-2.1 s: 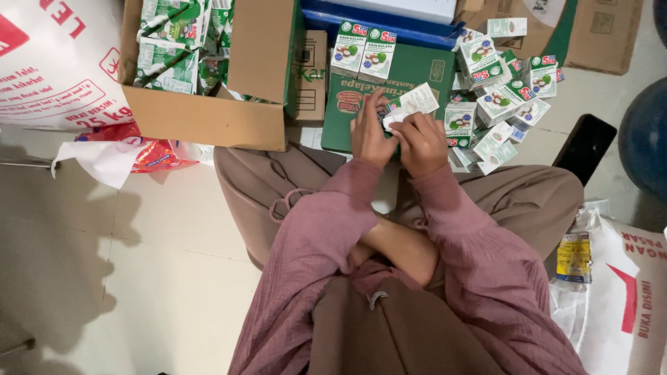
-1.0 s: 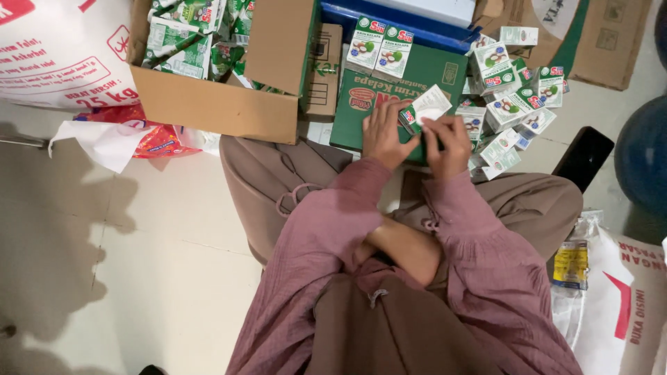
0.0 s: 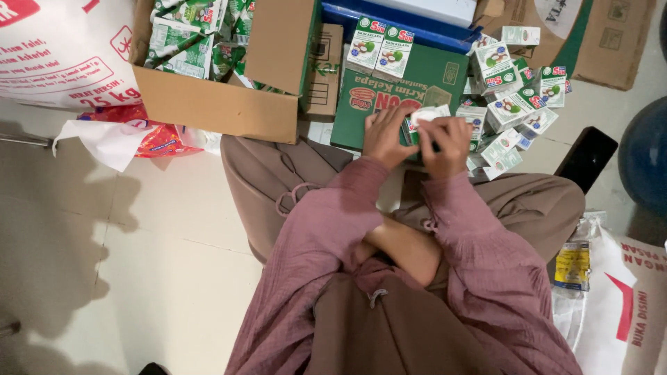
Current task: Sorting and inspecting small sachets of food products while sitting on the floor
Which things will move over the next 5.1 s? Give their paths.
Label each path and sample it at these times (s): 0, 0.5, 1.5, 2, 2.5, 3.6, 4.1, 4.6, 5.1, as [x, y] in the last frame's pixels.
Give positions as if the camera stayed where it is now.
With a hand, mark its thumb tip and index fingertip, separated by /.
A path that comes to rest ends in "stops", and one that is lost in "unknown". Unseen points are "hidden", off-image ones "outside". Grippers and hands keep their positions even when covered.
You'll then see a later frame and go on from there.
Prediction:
crumpled white tissue: [422, 117] [417, 117] [436, 129] [414, 132] [420, 128] [432, 107] [407, 112] [439, 104] [448, 118]
left hand: [417, 144]/[416, 111] [416, 144]/[406, 97] [422, 144]/[419, 105] [414, 139]/[412, 102] [415, 138]/[412, 107] [417, 144]/[410, 98] [404, 132]/[402, 89] [421, 146]/[415, 103] [423, 143]/[418, 106]
right hand: [420, 125]/[420, 121] [415, 124]/[415, 121] [434, 129]/[436, 128] [412, 132]/[413, 132] [416, 127]/[417, 127] [426, 115]/[427, 113] [401, 121]/[402, 119] [435, 110]/[435, 108] [449, 123]/[447, 121]

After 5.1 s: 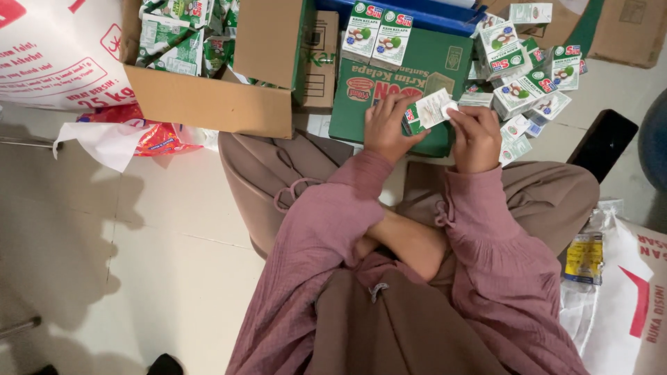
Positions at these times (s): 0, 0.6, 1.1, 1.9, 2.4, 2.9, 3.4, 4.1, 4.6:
small green and white coconut cream carton: [427, 111] [433, 105] [429, 96] [431, 102] [429, 93] [442, 84] [438, 81] [438, 86] [434, 90]
crumpled white tissue: [449, 108] [414, 127] [421, 115] [422, 116] [419, 107] [430, 99] [426, 98] [422, 103] [419, 109]
left hand: [425, 134]/[419, 97] [424, 137]/[429, 89] [417, 125]/[426, 107] [419, 125]/[425, 104] [420, 115]/[423, 94] [427, 112]/[434, 91] [415, 106]/[430, 89] [413, 110]/[429, 94] [410, 114]/[424, 100]
right hand: [451, 114]/[449, 111] [416, 132]/[418, 122] [604, 191]/[605, 178] [620, 326]/[528, 328] outside unknown

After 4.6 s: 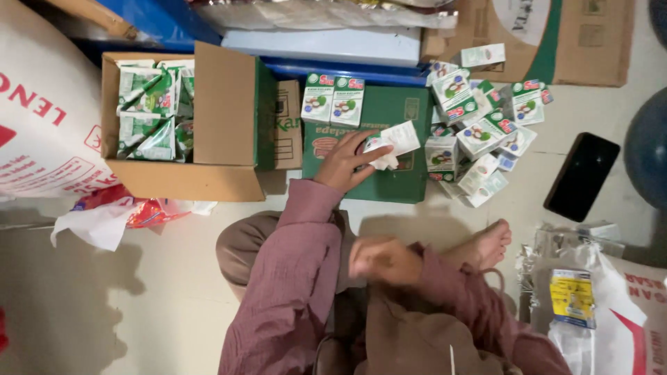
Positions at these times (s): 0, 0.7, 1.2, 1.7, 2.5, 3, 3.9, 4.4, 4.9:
small green and white coconut cream carton: [395, 141] [378, 161] [369, 142] [374, 149] stops
crumpled white tissue: [384, 159] [362, 172] [357, 138] [373, 153] [376, 146] [382, 147] [386, 142] [396, 146] [397, 148]
left hand: [376, 165]/[386, 152] [372, 184]/[361, 140] [371, 171]/[355, 139] [373, 178]/[358, 140] [372, 178]/[359, 144] [371, 176]/[357, 143] [372, 178]/[360, 143] [369, 177]/[359, 142] [367, 174]/[358, 142]
right hand: [357, 267]/[355, 271] [370, 170]/[369, 168] [361, 149]/[363, 145] [373, 160]/[375, 155] [371, 153]/[375, 154] [381, 151]/[383, 149] [385, 148]/[384, 145] [397, 153]/[398, 147] [395, 156]/[395, 151]

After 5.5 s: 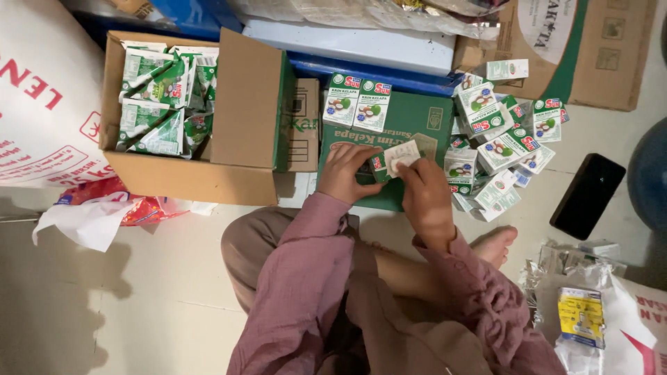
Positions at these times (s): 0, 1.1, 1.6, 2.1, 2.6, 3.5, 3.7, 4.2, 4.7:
small green and white coconut cream carton: [396, 160] [394, 156] [395, 155] [380, 159] [389, 153] stops
crumpled white tissue: [401, 164] [378, 161] [381, 176] [376, 144] [374, 145] [379, 170] [402, 154] [387, 161] [405, 135]
left hand: [382, 185]/[381, 150] [380, 185]/[378, 149] [378, 183]/[372, 141] [377, 177]/[369, 144] [380, 179]/[371, 144] stops
right hand: [404, 170]/[399, 170] [379, 169]/[383, 173] [386, 180]/[385, 184] [378, 152]/[377, 153] [378, 154]/[376, 158] [384, 175]/[382, 176] [405, 162]/[405, 162] [391, 168]/[389, 169] [405, 145]/[405, 145]

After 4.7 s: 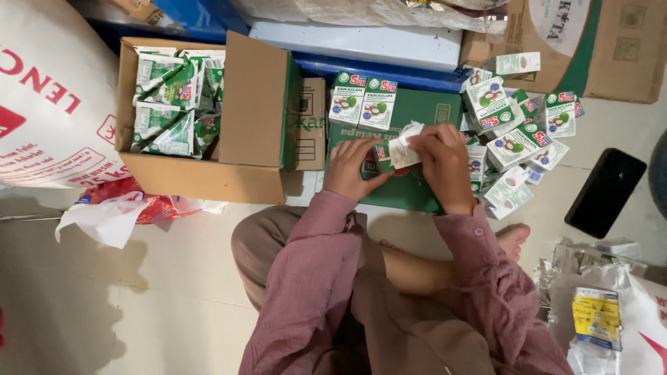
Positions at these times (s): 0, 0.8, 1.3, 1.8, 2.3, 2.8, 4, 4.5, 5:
crumpled white tissue: [411, 133] [425, 159] [417, 134] [405, 141] [393, 158] [380, 162] [421, 130] [390, 155] [420, 161]
right hand: [410, 144]/[411, 144] [426, 167]/[427, 161] [415, 147]/[414, 144] [407, 147]/[404, 148] [393, 161]/[392, 158] [382, 168]/[378, 168] [418, 145]/[412, 141] [398, 160]/[390, 159] [423, 165]/[415, 164]

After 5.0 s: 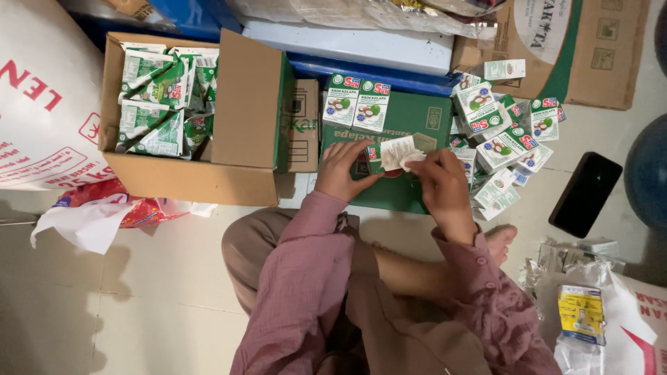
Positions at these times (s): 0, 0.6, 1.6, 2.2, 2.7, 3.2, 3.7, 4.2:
crumpled white tissue: [411, 162] [392, 159] [378, 138] [373, 150] [417, 142] [413, 136] [405, 159] [383, 160]
right hand: [414, 166]/[406, 165] [398, 167]/[389, 164] [380, 150]/[372, 151] [379, 161]/[371, 163] [418, 153]/[413, 159] [415, 150]/[412, 151] [413, 162]/[408, 168] [393, 164]/[385, 167]

